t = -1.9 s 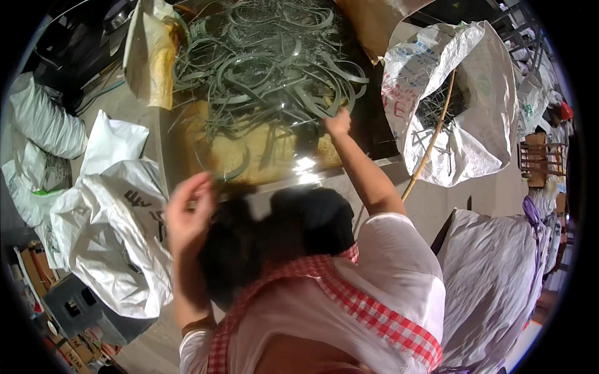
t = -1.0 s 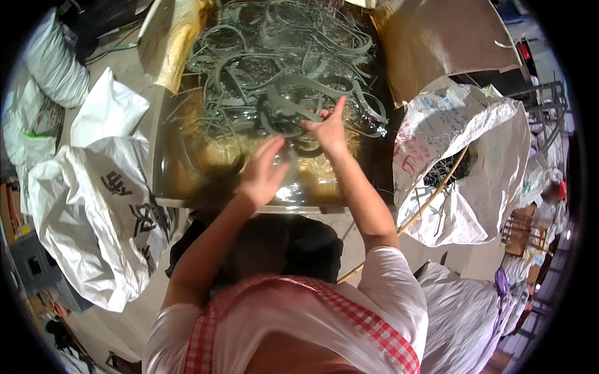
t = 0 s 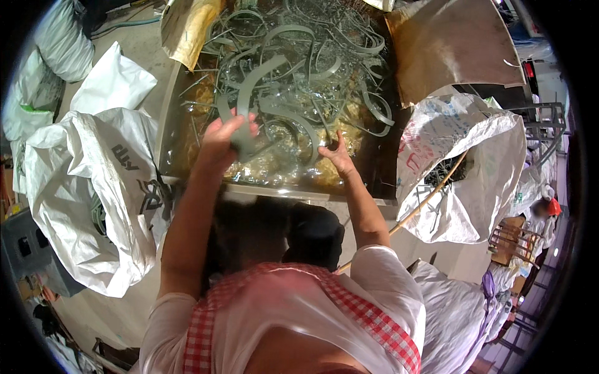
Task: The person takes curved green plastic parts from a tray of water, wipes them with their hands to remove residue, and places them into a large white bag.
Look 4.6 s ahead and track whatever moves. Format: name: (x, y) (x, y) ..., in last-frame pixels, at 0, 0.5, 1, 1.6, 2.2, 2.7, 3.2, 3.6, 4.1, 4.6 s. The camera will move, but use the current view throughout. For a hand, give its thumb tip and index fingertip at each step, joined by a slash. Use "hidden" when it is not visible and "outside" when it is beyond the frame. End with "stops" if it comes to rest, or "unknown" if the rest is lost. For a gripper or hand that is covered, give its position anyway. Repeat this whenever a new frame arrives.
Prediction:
bunch of curved green plastic parts: (251, 98) (247, 115) (207, 120) (276, 115) (263, 106) (244, 109) (279, 148) (291, 175) (215, 102) (254, 101)
left hand: (240, 117)/(246, 112) (232, 101)/(246, 94) (190, 112)/(201, 124) (290, 148)/(279, 129) (269, 136)/(257, 126) (245, 103)/(258, 109) (294, 203)/(298, 171) (292, 236)/(300, 209) (208, 114)/(211, 97) (273, 144)/(274, 121)
right hand: (316, 151)/(336, 130) (294, 145)/(296, 127) (386, 114)/(382, 109) (337, 99)/(337, 103) (378, 93)/(373, 88) (294, 129)/(281, 114) (344, 73)/(341, 64) (283, 85)/(289, 88) (382, 78)/(379, 77) (330, 91)/(310, 57)

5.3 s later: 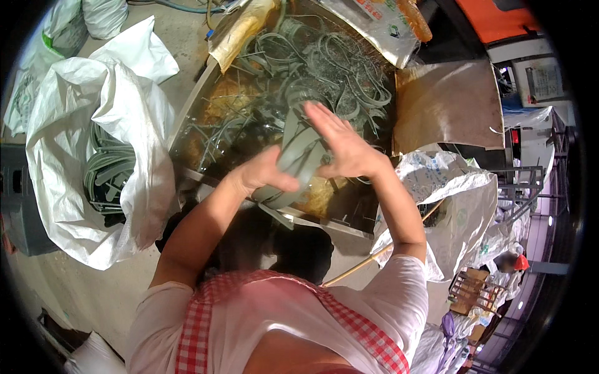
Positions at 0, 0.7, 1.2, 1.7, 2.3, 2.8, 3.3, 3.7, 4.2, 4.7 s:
bunch of curved green plastic parts: (298, 154) (310, 116) (302, 97) (301, 85) (281, 75) (302, 105) (310, 93) (402, 216) (374, 83) (377, 167)
thin green plastic sprue: hidden hidden (312, 213) (286, 208) (287, 187) (372, 170) (389, 173) (455, 191) hidden hidden
left hand: (296, 189)/(312, 159) (273, 120)/(273, 105) (273, 128)/(253, 89) (272, 134)/(276, 119) (265, 122)/(264, 115) (281, 146)/(277, 140) (290, 148)/(291, 142) (397, 270)/(395, 269) (335, 115)/(334, 107) (359, 156)/(363, 155)
right hand: (324, 160)/(308, 104) (329, 111)/(331, 95) (316, 132)/(318, 114) (344, 138)/(352, 101) (358, 156)/(307, 135) (365, 158)/(369, 160) (382, 188)/(382, 178) (462, 191)/(463, 182) (380, 194)/(393, 175) (378, 216)/(370, 215)

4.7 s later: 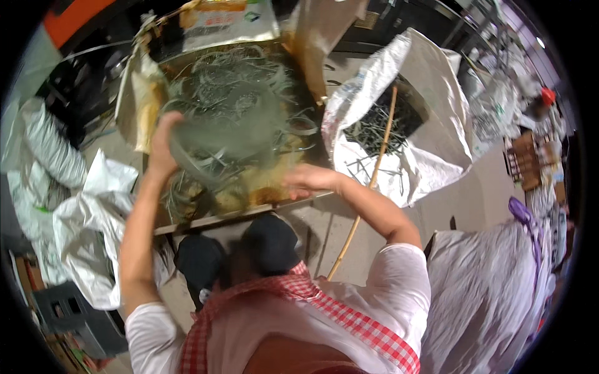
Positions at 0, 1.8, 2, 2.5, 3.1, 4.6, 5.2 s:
bunch of curved green plastic parts: (225, 136) (249, 103) (247, 117) (225, 140) (137, 151) (168, 196) (192, 120)
thin green plastic sprue: hidden (224, 237) (258, 219) hidden hidden hidden hidden
left hand: (199, 142)/(200, 139) (222, 81)/(221, 76) (211, 104)/(212, 97) (196, 165)/(205, 152) (141, 150)/(140, 127) (181, 161)/(182, 161) (184, 147)/(178, 135)
right hand: (285, 167)/(282, 171) (210, 170)/(214, 185) (252, 157)/(246, 172) (330, 133)/(340, 105) (231, 153)/(229, 131) (253, 134)/(250, 139) (225, 182)/(255, 131)

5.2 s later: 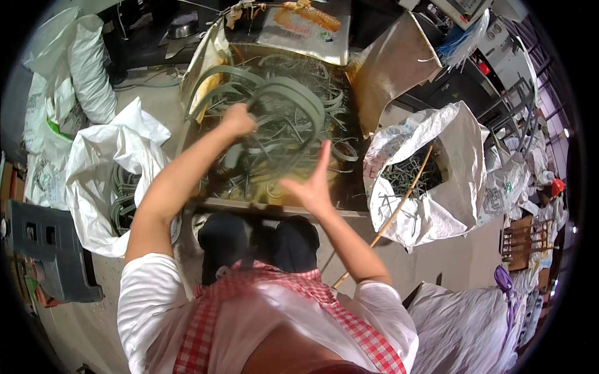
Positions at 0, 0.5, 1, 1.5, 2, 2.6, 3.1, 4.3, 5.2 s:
bunch of curved green plastic parts: (271, 108) (264, 138) (122, 118) (122, 164) (157, 164) (151, 169) (147, 179) (122, 168) (138, 169)
large white woven bag: (112, 187) (112, 187) (112, 187) (126, 178) (120, 158) (136, 180) (123, 181) (113, 183) (109, 180)
left hand: (255, 127)/(251, 115) (236, 189)/(255, 159) (122, 171)/(104, 153) (97, 155)/(103, 142) (156, 147)/(157, 144) (138, 141)/(137, 131) (136, 142)/(137, 132) (128, 185)/(128, 179) (151, 159)/(147, 147)
right hand: (292, 173)/(334, 140) (306, 139)/(282, 128) (138, 145)/(160, 83) (147, 101)/(147, 97) (147, 71)/(143, 65) (164, 150)/(166, 143) (141, 154)/(140, 146) (129, 145)/(142, 141) (131, 147)/(134, 141)

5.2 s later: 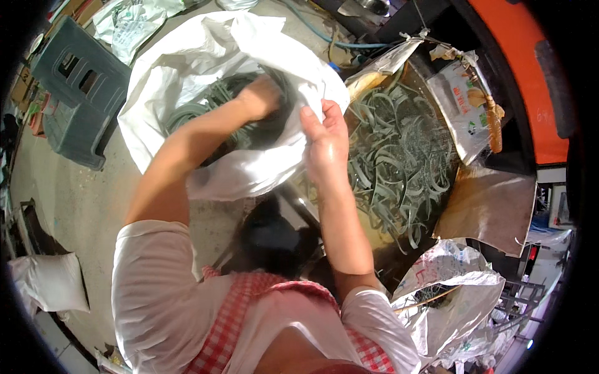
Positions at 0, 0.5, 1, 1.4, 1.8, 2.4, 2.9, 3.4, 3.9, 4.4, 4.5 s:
tangle of curved green plastic strips: hidden hidden hidden hidden hidden (428, 186) (417, 182) (476, 200) hidden hidden hidden
left hand: (279, 108)/(282, 90) (264, 96)/(263, 91) (316, 158)/(317, 128) (291, 134)/(296, 109) (294, 137)/(298, 111) stops
right hand: (306, 109)/(310, 101) (347, 152)/(347, 144) (399, 194)/(403, 194) (402, 162)/(415, 165) (385, 167)/(391, 163) (377, 197)/(376, 195) (415, 196)/(415, 202) (492, 191)/(487, 198) (413, 139)/(422, 130) (377, 115)/(392, 110) (370, 112)/(385, 112)

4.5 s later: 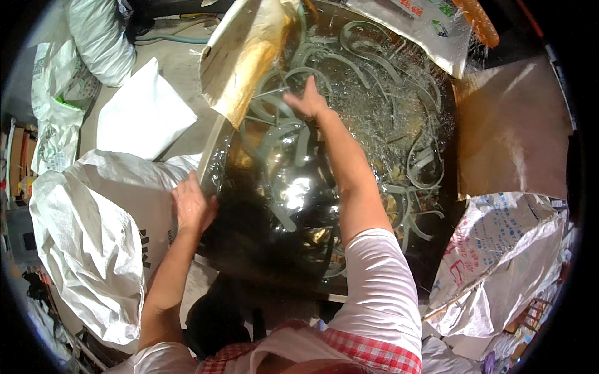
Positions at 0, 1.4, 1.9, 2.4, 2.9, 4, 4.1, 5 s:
bunch of curved green plastic parts: (304, 79) (286, 144) (296, 215) (319, 240) (258, 216) (331, 296) (330, 302) (290, 146)
curved green plastic part: hidden hidden hidden (374, 172) (449, 127) hidden hidden hidden
left hand: (212, 198)/(191, 171) (213, 195)/(193, 168) (297, 235)/(305, 220) (311, 303)/(314, 291) (291, 243)/(290, 239) (317, 352)/(366, 311) (303, 364)/(366, 317) (278, 221)/(258, 184)
right hand: (286, 96)/(312, 78) (286, 171)/(289, 154) (284, 262)/(294, 226) (392, 158)/(376, 163) (426, 157)/(429, 151) (333, 271)/(310, 223) (338, 258)/(321, 223) (410, 244)/(348, 219)

